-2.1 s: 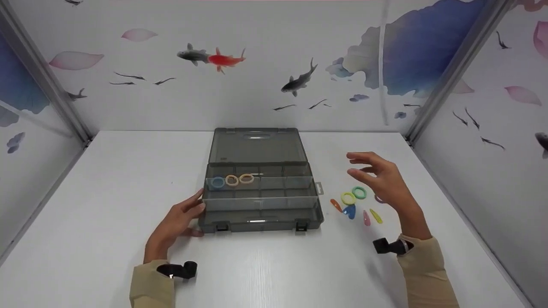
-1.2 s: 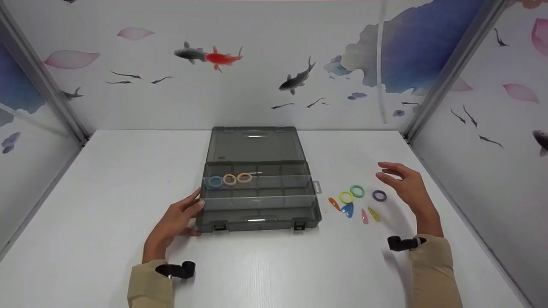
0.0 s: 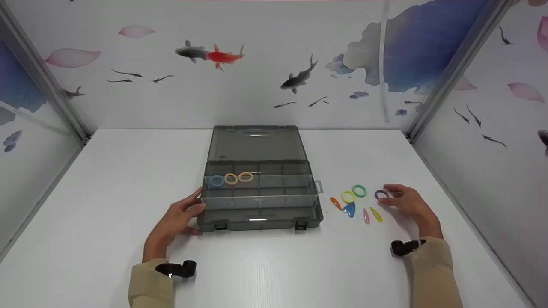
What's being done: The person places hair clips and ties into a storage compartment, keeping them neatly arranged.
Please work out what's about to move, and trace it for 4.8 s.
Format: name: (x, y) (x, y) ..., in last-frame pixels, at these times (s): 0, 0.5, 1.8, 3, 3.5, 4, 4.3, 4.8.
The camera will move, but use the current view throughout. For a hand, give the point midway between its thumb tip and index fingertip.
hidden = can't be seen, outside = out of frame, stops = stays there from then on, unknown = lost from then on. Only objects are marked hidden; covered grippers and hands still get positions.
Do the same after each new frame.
purple hair tie: (382, 195) (380, 196) (337, 151) (279, 147) (266, 156) (262, 165) (260, 172) (261, 180)
right hand: (383, 194) (382, 197) (340, 154) (280, 150) (269, 160) (266, 170) (265, 173) (262, 165)

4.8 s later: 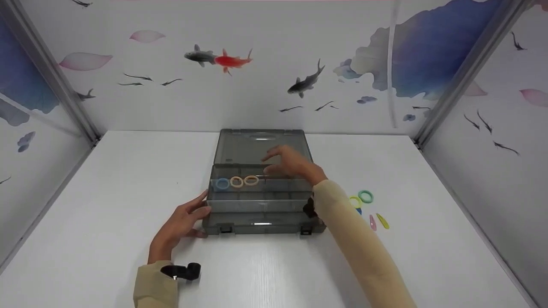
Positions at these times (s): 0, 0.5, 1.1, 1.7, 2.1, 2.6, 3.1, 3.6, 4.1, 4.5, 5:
green hair tie: (366, 197) (366, 197) (366, 197) (366, 197) (366, 197) (366, 196) (365, 194) (364, 190) (355, 171) (330, 152) (304, 150)
right hand: (268, 168) (280, 164) (322, 166) (354, 173) (369, 181) (367, 197) (367, 196) (367, 192) (357, 174) (333, 155) (306, 155)

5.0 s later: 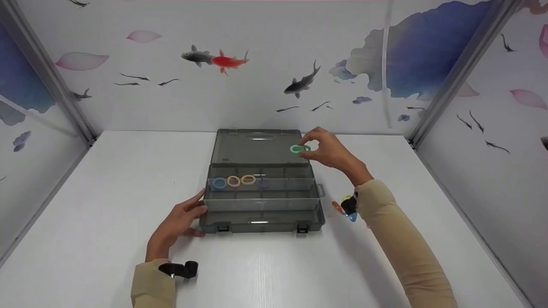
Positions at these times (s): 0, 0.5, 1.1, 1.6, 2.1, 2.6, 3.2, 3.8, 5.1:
green hair tie: (300, 149) (288, 160) (279, 171) (278, 179) stops
right hand: (303, 154) (291, 163) (282, 173) (283, 174) (290, 166) (311, 170) (342, 177) (351, 195) (350, 200)

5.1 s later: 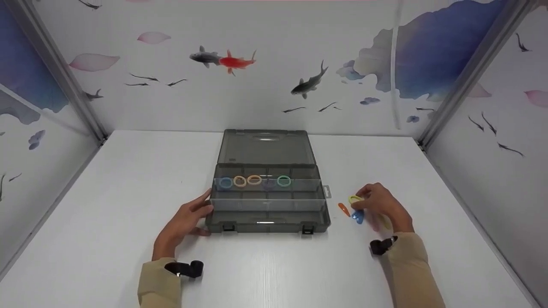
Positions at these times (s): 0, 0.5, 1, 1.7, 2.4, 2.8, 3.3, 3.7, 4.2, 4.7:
yellow hair tie: (356, 199) (352, 188) (336, 162) (302, 158) (296, 170) (300, 182) stops
right hand: (357, 202) (354, 190) (338, 166) (306, 162) (299, 174) (302, 175) (309, 169) (322, 179) (338, 193) (349, 203)

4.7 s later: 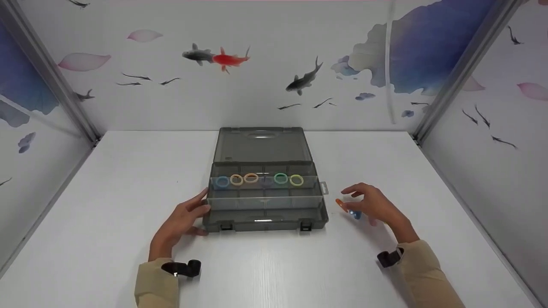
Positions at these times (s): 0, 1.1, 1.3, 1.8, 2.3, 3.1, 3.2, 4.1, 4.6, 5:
orange hair clip: (341, 204) (340, 202) (340, 202) (340, 198) (326, 179) (285, 172) (276, 173) (235, 176) (217, 180) (219, 188)
right hand: (346, 199) (346, 206) (347, 205) (347, 201) (334, 184) (293, 177) (285, 177) (245, 179) (227, 183) (229, 191)

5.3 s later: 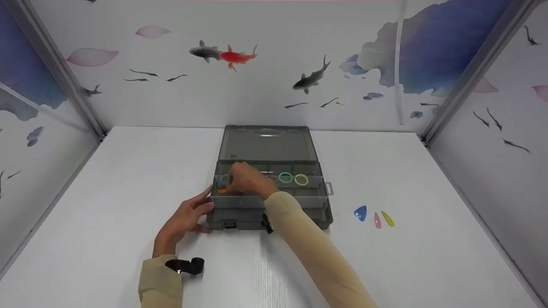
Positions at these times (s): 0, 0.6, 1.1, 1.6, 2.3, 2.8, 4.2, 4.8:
right hand: (234, 192) (229, 189) (239, 183) (263, 179) (308, 183) (340, 187) (361, 207) (361, 203)

